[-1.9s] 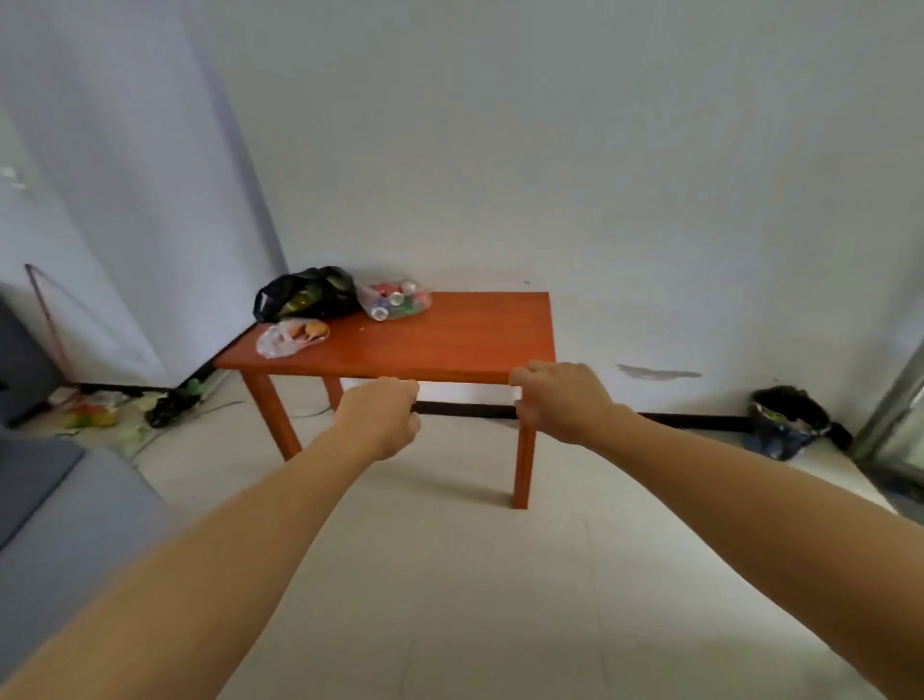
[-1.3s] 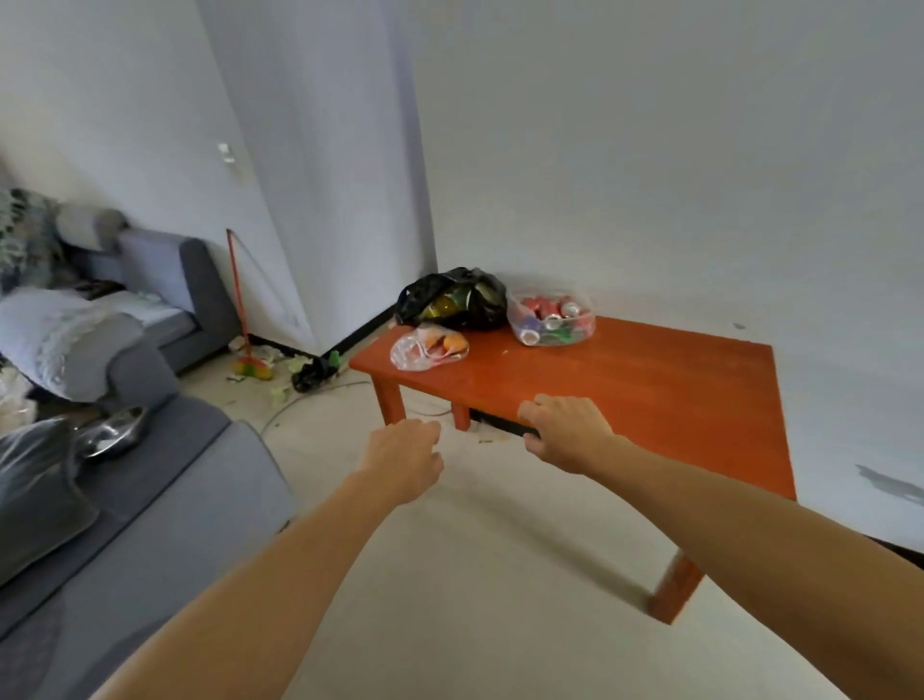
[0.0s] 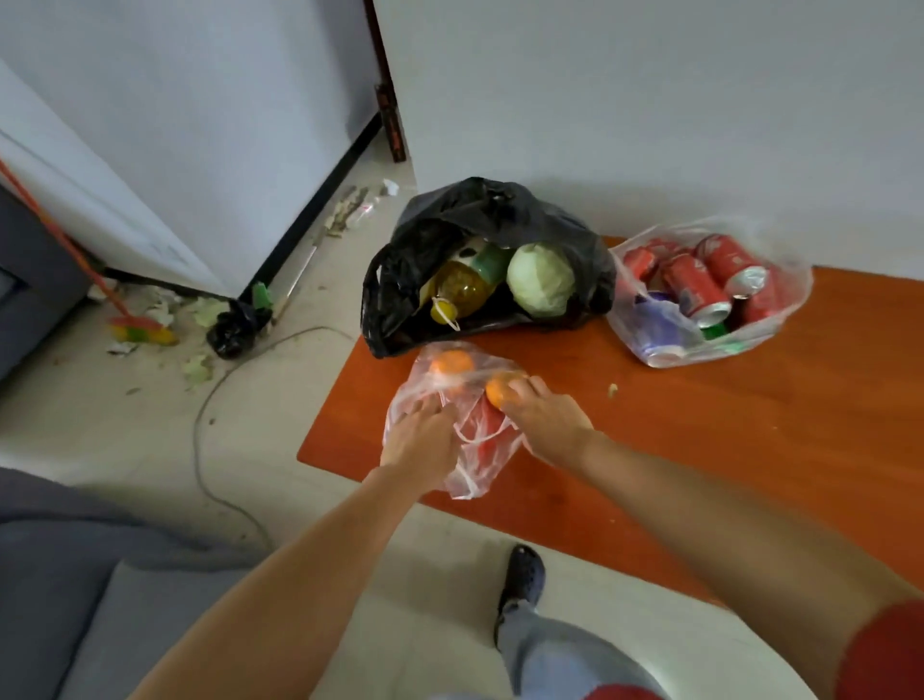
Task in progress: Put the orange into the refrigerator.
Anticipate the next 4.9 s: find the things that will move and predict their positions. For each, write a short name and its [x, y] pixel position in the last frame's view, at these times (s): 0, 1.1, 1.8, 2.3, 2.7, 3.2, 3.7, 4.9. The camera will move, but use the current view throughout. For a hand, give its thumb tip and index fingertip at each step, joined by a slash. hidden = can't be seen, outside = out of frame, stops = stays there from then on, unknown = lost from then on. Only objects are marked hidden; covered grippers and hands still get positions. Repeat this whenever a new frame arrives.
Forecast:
orange: [452, 364] [462, 378] [476, 373] [508, 367] [731, 477] outside hidden hidden
orange: [504, 390] [499, 383] [515, 401] [576, 428] [845, 646] hidden hidden hidden
left hand: [455, 426]/[458, 408] [455, 399]/[471, 342] [452, 380]/[481, 347] [506, 401]/[520, 343] [703, 520]/[778, 445] outside unknown
right hand: [529, 423]/[500, 395] [507, 407]/[496, 384] [505, 428]/[527, 379] [538, 449]/[591, 398] [776, 647]/[862, 581] unknown

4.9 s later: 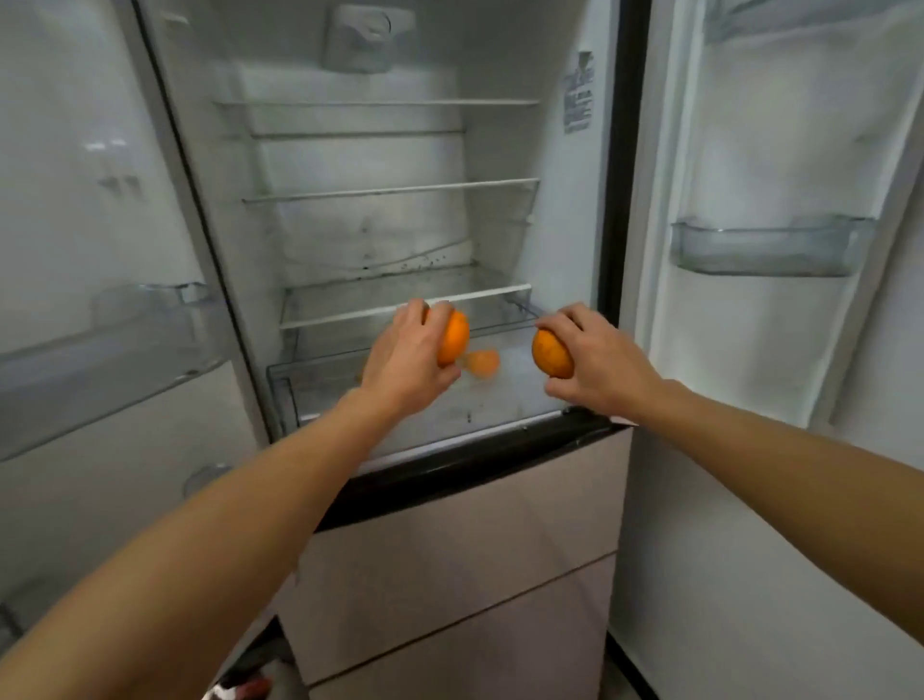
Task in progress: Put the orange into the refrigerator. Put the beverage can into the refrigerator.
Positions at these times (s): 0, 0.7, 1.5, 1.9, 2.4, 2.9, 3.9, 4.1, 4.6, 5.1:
orange: [448, 335] [364, 364] [354, 395] hidden hidden hidden hidden hidden hidden hidden
orange: [553, 351] [445, 313] [458, 340] [458, 340] [458, 340] [458, 340] hidden hidden hidden hidden
clear plastic fridge drawer: [426, 387] [426, 387] [426, 387] [459, 376] [446, 363] [429, 347] [446, 334] [463, 337] [463, 337] hidden
left hand: [454, 364]/[447, 316] [366, 368]/[354, 368] [375, 369]/[356, 355] [408, 325]/[384, 362] [385, 320]/[374, 354] [393, 300]/[369, 303] [372, 357]/[360, 357] [364, 438]/[348, 435] outside unknown
right hand: [544, 385]/[537, 320] [444, 347]/[430, 326] [433, 355]/[431, 341] [456, 325]/[469, 339] [452, 314]/[476, 328] [438, 297]/[450, 297] [428, 339]/[428, 336] [413, 404]/[409, 403] outside unknown

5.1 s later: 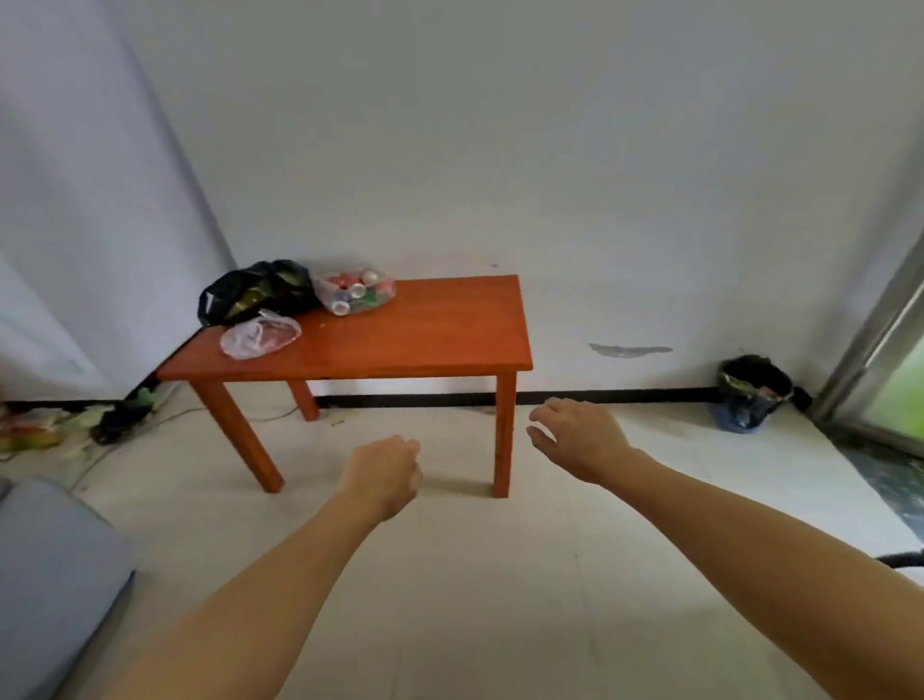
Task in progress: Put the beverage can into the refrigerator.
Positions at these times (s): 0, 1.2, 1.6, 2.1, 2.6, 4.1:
red cola can: hidden [353, 285] [353, 285] [353, 285] [353, 285] [420, 274]
red cola can: hidden [367, 276] [367, 276] [367, 276] [369, 274] [450, 310]
left hand: [419, 459]/[410, 464] [284, 300]/[283, 304] [313, 275]/[315, 277] [334, 274]/[333, 278] [349, 272]/[347, 285] [411, 274]/[423, 257]
right hand: [524, 420]/[526, 410] [331, 280]/[336, 279] [351, 261]/[356, 260] [356, 262]/[366, 260] [355, 261]/[368, 264] [422, 302]/[448, 289]

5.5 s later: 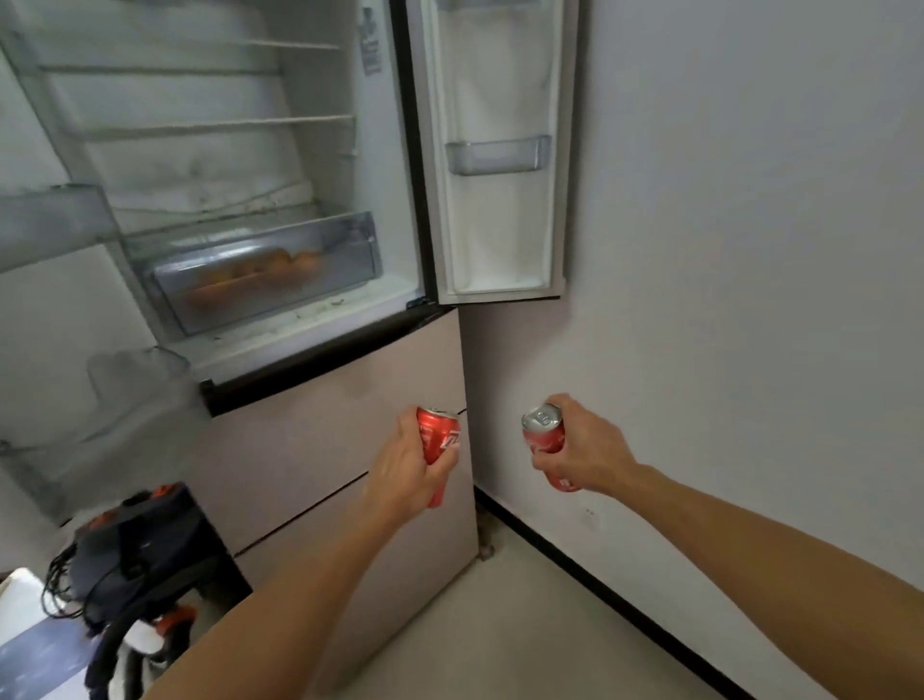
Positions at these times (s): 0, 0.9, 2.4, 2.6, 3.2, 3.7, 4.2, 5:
red cola can: [436, 450] [448, 95] [470, 130] [470, 130] [470, 130] hidden hidden hidden
red cola can: [550, 447] [517, 83] [514, 143] [514, 143] hidden hidden hidden hidden
left hand: [460, 443]/[424, 406] [464, 76]/[443, 57] [411, 86]/[405, 79] [378, 112]/[367, 105] [250, 217]/[223, 219] outside unknown
right hand: [529, 458]/[542, 406] [496, 72]/[521, 47] [441, 73]/[449, 55] [426, 85]/[426, 64] [283, 206]/[265, 194] outside unknown

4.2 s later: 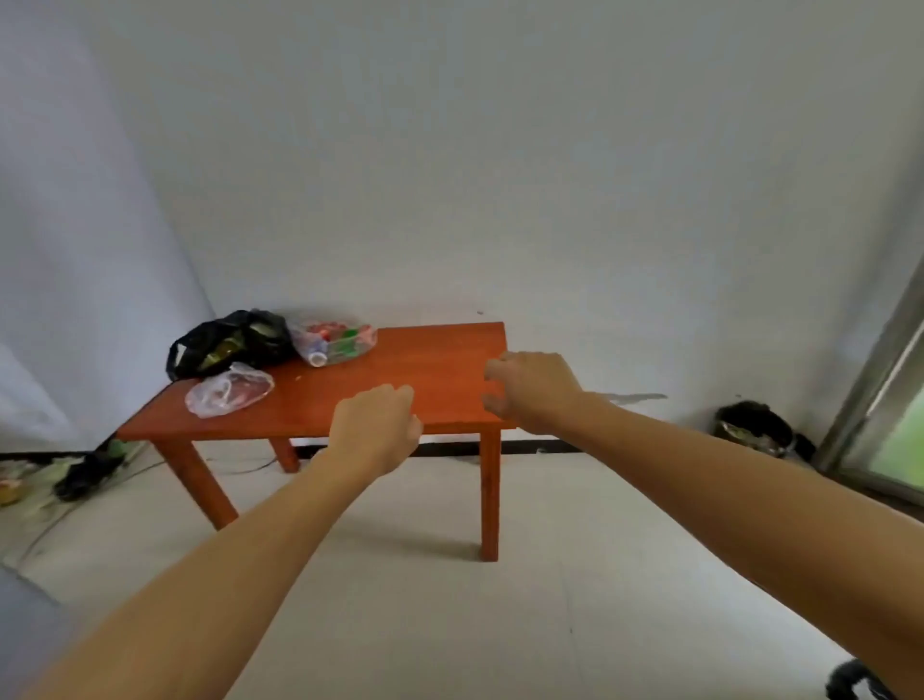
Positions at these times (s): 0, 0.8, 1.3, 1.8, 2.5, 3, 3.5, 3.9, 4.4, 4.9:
blue Pepsi can: [315, 351] [315, 351] [315, 351] [315, 351] [321, 346] [322, 348] [332, 348] [335, 310] [370, 309] [466, 331]
green and white food packet: [346, 342] [346, 342] [346, 342] [346, 342] [347, 344] [350, 342] [363, 326] [382, 319] [403, 349] [484, 416]
left hand: [418, 407]/[406, 413] [229, 398]/[223, 402] [274, 343]/[273, 346] [306, 311]/[307, 313] [320, 339]/[315, 344] [324, 341]/[315, 346] [335, 345]/[331, 344] [337, 316]/[333, 304] [367, 317]/[370, 298] [455, 343]/[468, 316]
right hand: [479, 387]/[489, 376] [294, 379]/[303, 375] [321, 336]/[329, 333] [339, 319]/[345, 318] [336, 337]/[350, 329] [336, 335]/[351, 330] [354, 317]/[356, 319] [372, 306]/[379, 311] [390, 331]/[400, 336] [494, 372]/[490, 385]

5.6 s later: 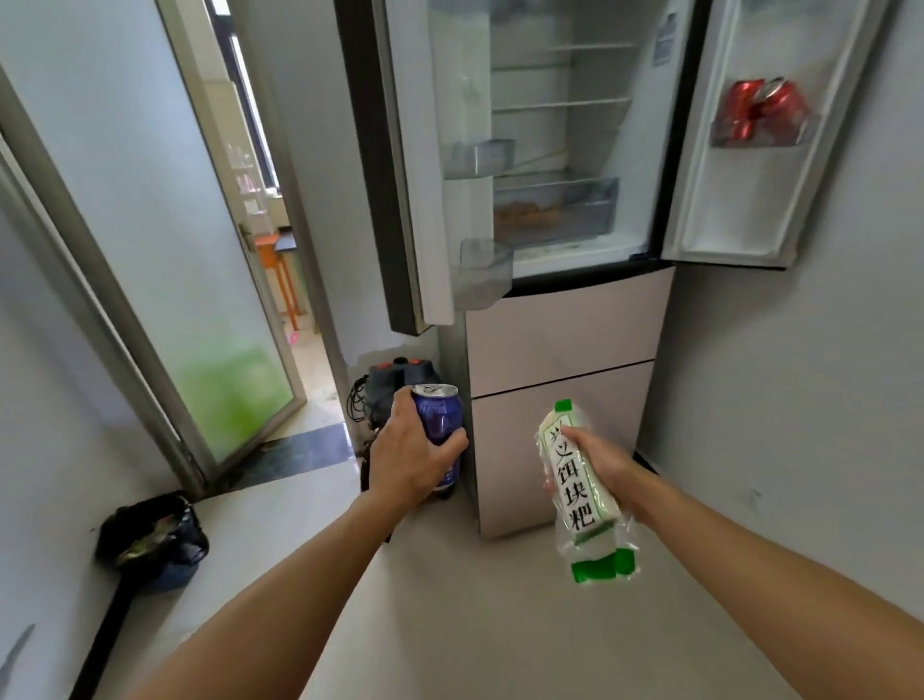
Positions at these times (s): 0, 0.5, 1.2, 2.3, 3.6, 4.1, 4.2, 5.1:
blue Pepsi can: [439, 433] [500, 257] [477, 252] [467, 263] stops
green and white food packet: [580, 488] [609, 349] [582, 291] [580, 183] [456, 184] [465, 178] stops
left hand: [465, 429]/[420, 396] [521, 242]/[488, 233] [495, 244]/[467, 230] [529, 190]/[518, 184] [489, 187]/[475, 197] [490, 191]/[481, 201] [493, 191]/[482, 200] [537, 306]/[524, 307]
right hand: [562, 432]/[547, 468] [590, 316]/[580, 340] [565, 264]/[557, 285] [574, 158]/[562, 173] [451, 168]/[453, 172] [492, 163]/[493, 158] [505, 167]/[504, 160] [543, 258]/[532, 257]

